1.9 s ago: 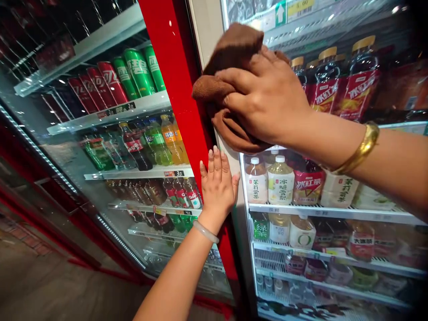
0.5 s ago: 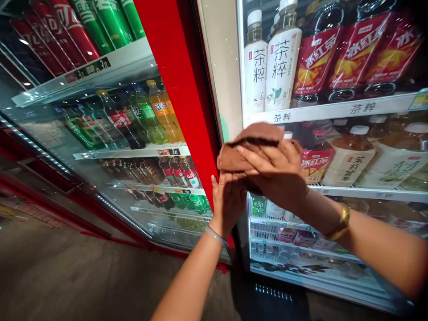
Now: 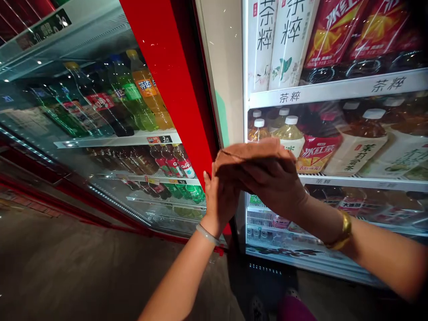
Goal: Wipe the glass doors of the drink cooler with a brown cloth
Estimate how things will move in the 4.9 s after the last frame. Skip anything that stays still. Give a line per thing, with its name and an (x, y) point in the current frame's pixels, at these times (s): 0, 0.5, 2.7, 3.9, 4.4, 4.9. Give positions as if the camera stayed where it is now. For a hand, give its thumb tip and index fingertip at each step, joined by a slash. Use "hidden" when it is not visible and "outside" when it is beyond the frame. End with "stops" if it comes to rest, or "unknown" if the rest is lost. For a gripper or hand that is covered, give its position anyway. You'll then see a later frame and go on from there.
brown cloth: (253, 162) (251, 152) outside outside outside outside
right hand: (246, 179)/(233, 176) (244, 167)/(234, 163) outside/(414, 131) outside outside outside

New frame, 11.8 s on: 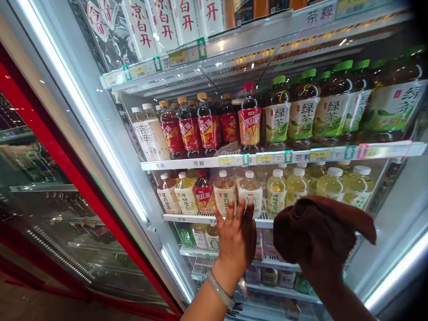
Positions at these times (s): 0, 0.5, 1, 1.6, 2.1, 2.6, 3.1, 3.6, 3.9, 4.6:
brown cloth: hidden hidden (226, 237) (189, 236) (163, 233) (150, 233) (148, 235) (142, 229) (135, 212) (163, 242)
left hand: (245, 219)/(251, 201) (206, 217)/(204, 197) (189, 221)/(185, 206) (166, 221)/(158, 208) (151, 225)/(141, 212) (137, 229)/(127, 215) (130, 233)/(123, 217) (126, 231)/(119, 214) (128, 228)/(130, 213) (155, 241)/(149, 226)

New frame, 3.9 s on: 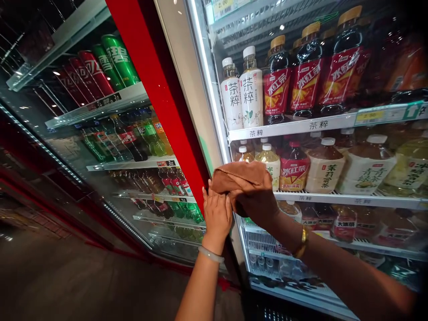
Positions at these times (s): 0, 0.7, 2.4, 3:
brown cloth: (239, 181) (276, 213) hidden outside
left hand: (226, 199)/(225, 183) (249, 213)/(251, 197) (351, 207)/(390, 182) outside
right hand: (231, 195)/(228, 192) (264, 217)/(260, 212) unknown

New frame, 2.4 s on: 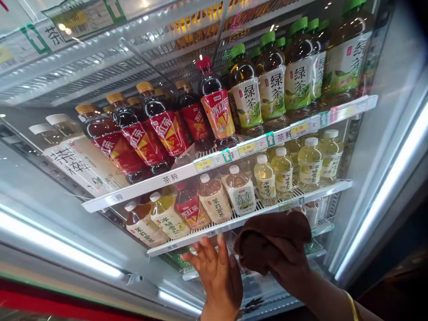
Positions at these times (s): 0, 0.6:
left hand: (222, 255)/(218, 240) (256, 243)/(248, 222)

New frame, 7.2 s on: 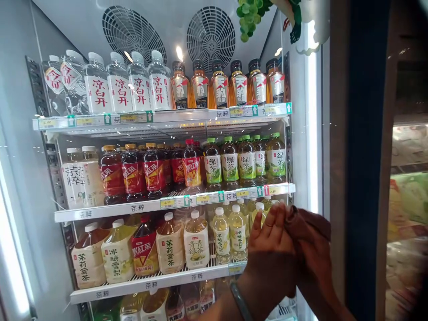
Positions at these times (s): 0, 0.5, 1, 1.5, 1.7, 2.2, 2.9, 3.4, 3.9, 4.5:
brown cloth: hidden (306, 201) (301, 177) (296, 168) (285, 190) (261, 182) (231, 169) (195, 181) (139, 186) (67, 175)
left hand: (295, 241)/(291, 212) (291, 208)/(290, 183) (281, 181)/(280, 157) (260, 173)/(265, 146) (256, 175)/(263, 148) (238, 175)/(244, 148) (190, 177)/(191, 149) (154, 184)/(154, 156) (113, 184)/(112, 155) (45, 190)/(40, 161)

